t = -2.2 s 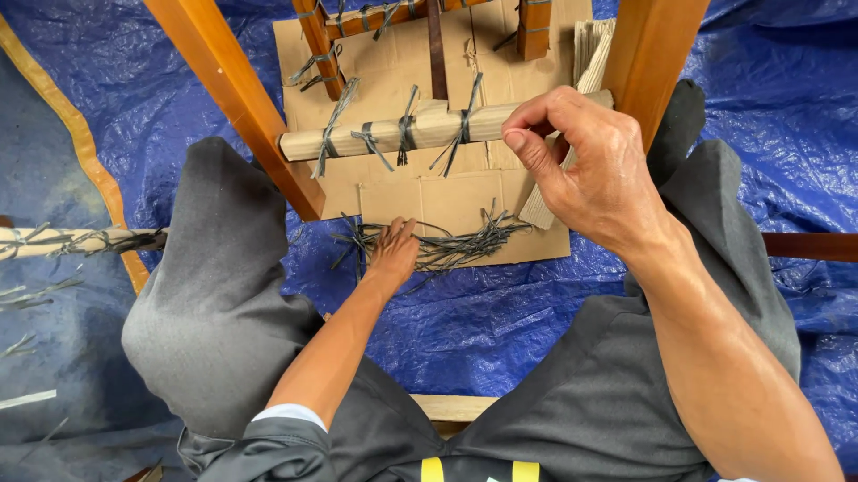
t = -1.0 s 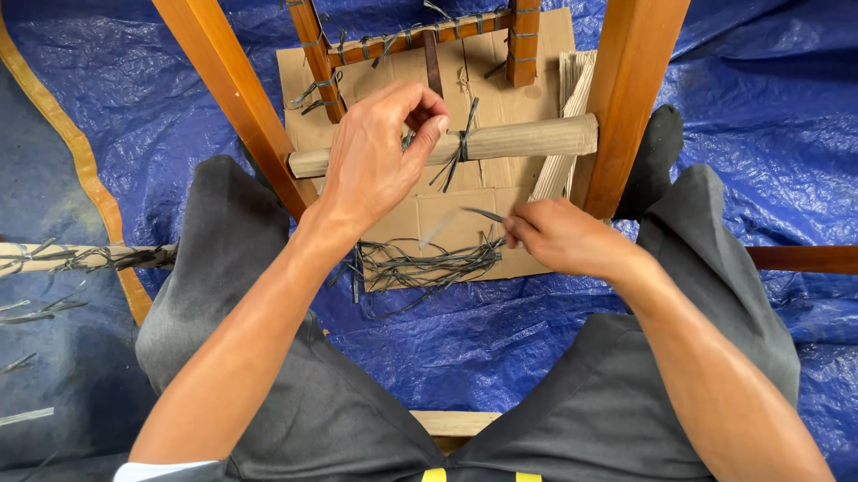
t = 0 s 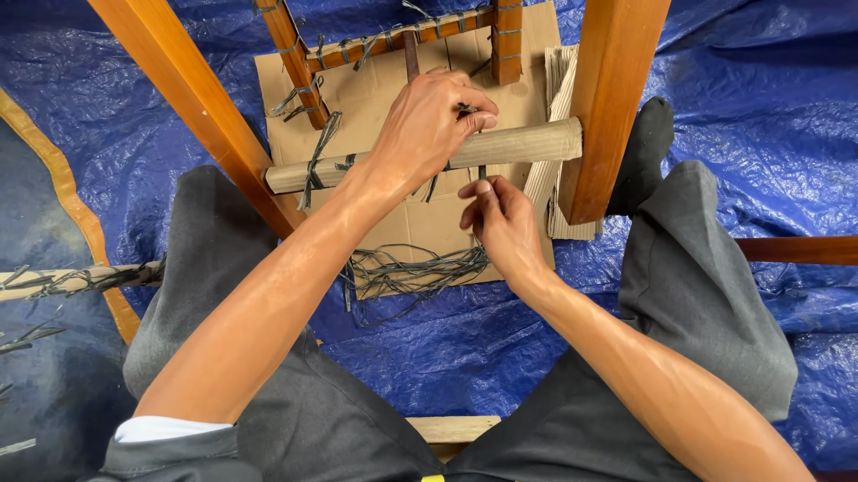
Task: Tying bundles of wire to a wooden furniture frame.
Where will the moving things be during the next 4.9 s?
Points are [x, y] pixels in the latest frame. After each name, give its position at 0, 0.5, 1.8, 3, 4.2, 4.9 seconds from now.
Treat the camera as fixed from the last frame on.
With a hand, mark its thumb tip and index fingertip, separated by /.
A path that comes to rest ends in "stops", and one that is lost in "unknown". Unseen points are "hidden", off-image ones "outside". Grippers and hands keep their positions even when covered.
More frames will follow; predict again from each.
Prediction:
dark grey tie strand: [481, 163] [483, 150] [487, 143] [478, 148] [471, 144] [465, 152]
left hand: [491, 120]/[493, 115] [483, 143]/[480, 136] [487, 122]/[472, 108] [485, 133]/[468, 123] [471, 144]/[457, 138] [460, 147]/[480, 122]
right hand: [482, 187]/[461, 199] [518, 126]/[492, 154] [481, 169]/[468, 181] [477, 196]/[465, 180] [480, 129]/[486, 132] [472, 150]/[471, 146]

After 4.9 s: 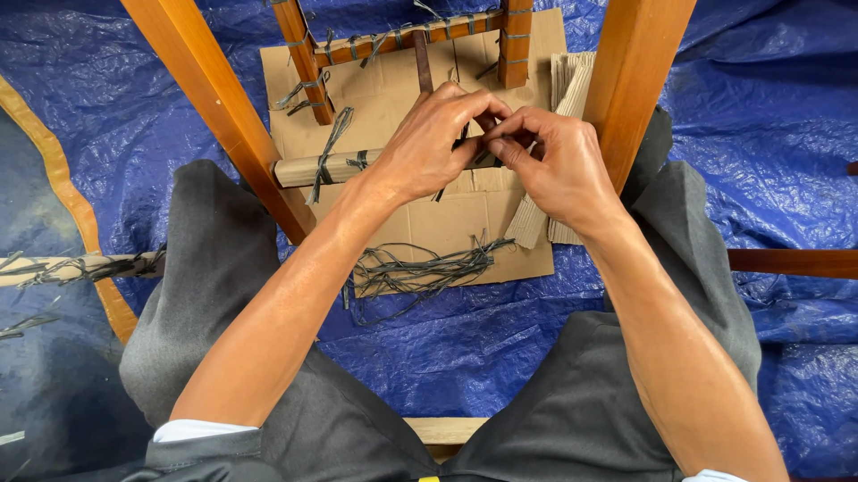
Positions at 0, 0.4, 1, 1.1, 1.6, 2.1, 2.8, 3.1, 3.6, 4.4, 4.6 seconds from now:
dark grey tie strand: [492, 150] [490, 130] [494, 142] [495, 144] [497, 144] [494, 133] stops
dark grey tie strand: [403, 155] [403, 155] [403, 155] [403, 155] [403, 155] [403, 155] [403, 155] [403, 155] [398, 165] [395, 166] [390, 169]
left hand: [481, 146]/[503, 122] [485, 106]/[486, 97] [499, 109]/[496, 103] [496, 108]/[492, 106] [488, 88]/[482, 91] [486, 66]/[487, 58] [448, 259]/[449, 257] [421, 193]/[395, 181] [407, 191]/[412, 197] [405, 199]/[408, 212] [402, 207]/[396, 211]
right hand: [494, 148]/[493, 145] [501, 122]/[505, 120] [498, 130]/[508, 125] [499, 133]/[516, 143] [502, 171]/[515, 184] [500, 179]/[526, 189] [521, 140]/[529, 162] [470, 151]/[467, 146] [399, 155]/[406, 150] [403, 127]/[415, 139] [399, 127]/[415, 140]

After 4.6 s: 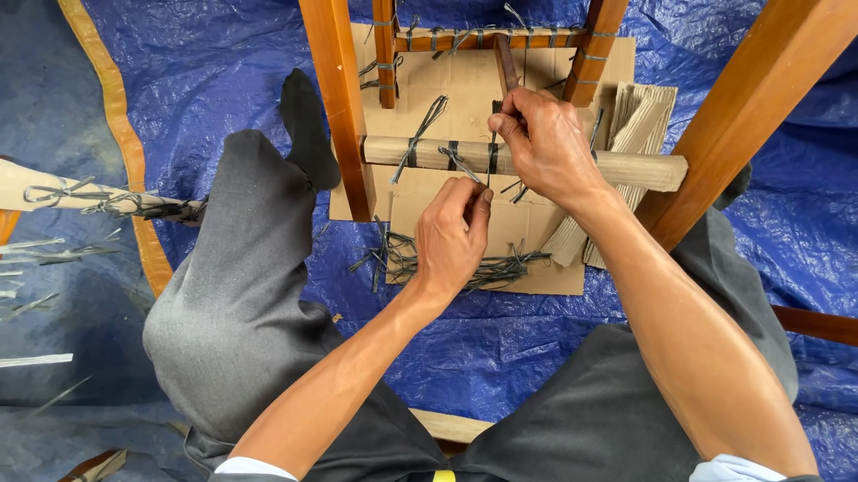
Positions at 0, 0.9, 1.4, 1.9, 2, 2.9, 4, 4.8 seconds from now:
left hand: [487, 196]/[480, 199] [495, 145]/[486, 146] [487, 133]/[486, 139] [461, 155]/[468, 154] [466, 155]/[467, 156] [467, 174]/[464, 180] [478, 161]/[474, 168] [484, 168]/[476, 145]
right hand: [497, 119]/[510, 134] [495, 118]/[501, 126] [498, 155]/[494, 151] [497, 146]/[496, 147] [499, 144]/[500, 146] [498, 143]/[495, 141] [500, 149]/[493, 161] [493, 152]/[492, 160]

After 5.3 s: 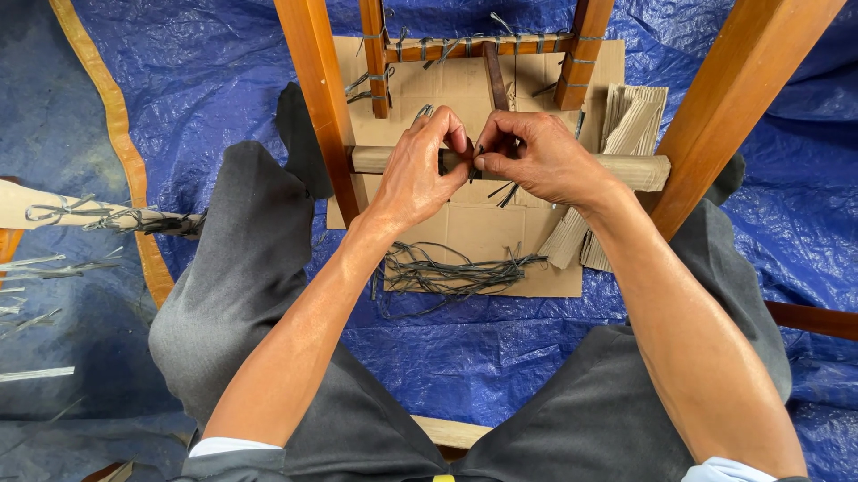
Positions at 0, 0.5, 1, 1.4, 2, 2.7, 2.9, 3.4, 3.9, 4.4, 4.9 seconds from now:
dark grey tie strand: [475, 165] [478, 164] [481, 161] [482, 162] [482, 158] [483, 155] [491, 150] stops
dark grey tie strand: hidden hidden hidden hidden hidden hidden hidden hidden [489, 260] [603, 243] [614, 142]
left hand: [468, 169]/[462, 149] [469, 168]/[456, 145] [469, 156]/[478, 150] [474, 156]/[479, 150] [472, 159]/[471, 154] [480, 154]/[478, 143] [525, 202]/[507, 204] [434, 260]/[428, 254] [485, 264]/[482, 247] [626, 225]/[653, 189] [533, 112]/[559, 79]
right hand: [481, 167]/[479, 159] [485, 155]/[482, 149] [482, 150]/[487, 150] [485, 152]/[491, 153] [498, 152]/[500, 149] [499, 140]/[503, 126] [537, 124]/[549, 100] [588, 148]/[598, 146] [609, 125]/[602, 131] [679, 165]/[594, 163] [660, 225]/[643, 248]

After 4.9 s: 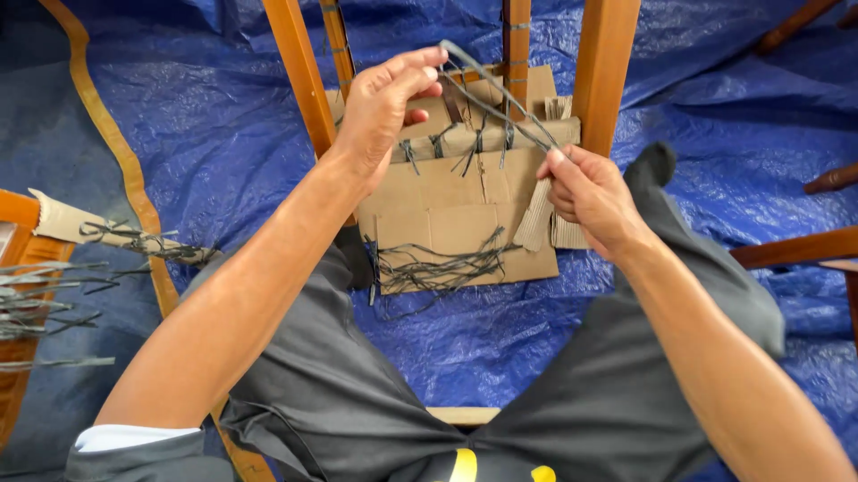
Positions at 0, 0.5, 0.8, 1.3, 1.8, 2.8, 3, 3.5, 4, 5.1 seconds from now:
dark grey tie strand: [496, 94] [551, 94] [579, 102] [537, 121] [541, 90] [529, 137] [527, 147] [519, 160] [523, 142] [532, 133]
left hand: [428, 72]/[447, 55] [531, 83]/[532, 75] [557, 97]/[559, 93] [536, 86]/[537, 82] [504, 207]/[506, 195] [527, 173]/[522, 190] [511, 185]/[508, 203] [525, 130]/[513, 134] [540, 97]/[534, 118] [513, 88]/[508, 69]
right hand: [553, 157]/[546, 177] [578, 111]/[555, 91] [563, 99]/[551, 125] [554, 148]/[551, 161] [553, 95]/[562, 91] [540, 154]/[540, 160] [534, 175]/[531, 182] [506, 174]/[492, 190] [488, 197]/[488, 209] [545, 134]/[551, 135]

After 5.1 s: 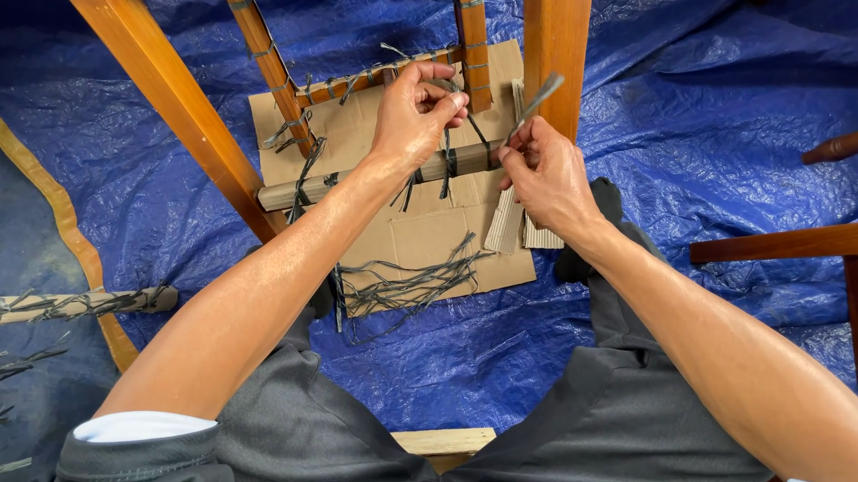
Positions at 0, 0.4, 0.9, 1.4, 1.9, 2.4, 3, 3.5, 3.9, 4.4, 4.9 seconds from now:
dark grey tie strand: [489, 153] [488, 159] [486, 152] [504, 111] [495, 131] [489, 151] [483, 152] [481, 153] [485, 142] [486, 150] [480, 151]
left hand: [461, 101]/[453, 76] [461, 83]/[457, 74] [466, 120]/[473, 89] [499, 118]/[508, 87] [479, 145]/[497, 134] [479, 119]/[480, 117] [474, 101]/[476, 95] [481, 88]/[484, 82] [481, 116]/[481, 103] [485, 182]/[488, 197] [476, 191]/[476, 221]
right hand: [504, 155]/[511, 155] [504, 205]/[506, 196] [502, 155]/[501, 155] [493, 142]/[491, 147] [493, 143]/[494, 152] [499, 129]/[500, 125] [494, 168]/[509, 168] [513, 143]/[506, 147] [493, 134]/[495, 140] [486, 123]/[496, 134] [475, 116]/[487, 116]

